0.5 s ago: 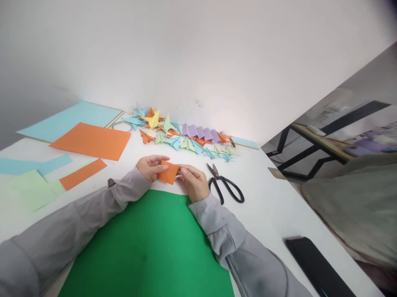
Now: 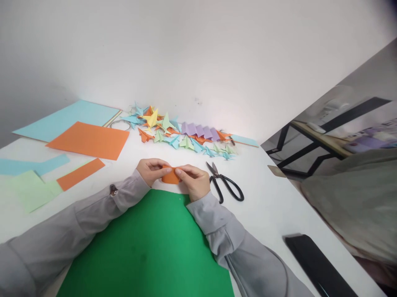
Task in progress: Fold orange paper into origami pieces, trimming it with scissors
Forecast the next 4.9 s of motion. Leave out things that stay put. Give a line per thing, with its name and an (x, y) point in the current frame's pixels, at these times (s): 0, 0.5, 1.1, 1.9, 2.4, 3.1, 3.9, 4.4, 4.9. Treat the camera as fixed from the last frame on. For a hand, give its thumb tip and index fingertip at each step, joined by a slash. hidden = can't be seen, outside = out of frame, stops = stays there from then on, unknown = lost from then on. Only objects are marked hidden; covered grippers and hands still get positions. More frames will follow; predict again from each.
small folded orange paper: (171, 176) (170, 176) (170, 176) (170, 177) (170, 177) (170, 178) (170, 179) (169, 179) (170, 184)
left hand: (174, 169)/(171, 168) (174, 169)/(170, 169) (174, 170)/(171, 171) (174, 169)/(171, 172) (174, 169)/(171, 172) (174, 170)/(171, 173) (174, 167)/(164, 173) (174, 171)/(170, 175) (175, 175)/(170, 180)
right hand: (175, 170)/(176, 170) (174, 171)/(177, 169) (175, 172)/(177, 172) (175, 173)/(177, 171) (175, 172)/(177, 171) (174, 173)/(176, 173) (175, 172)/(179, 176) (176, 172)/(178, 175) (173, 173)/(180, 183)

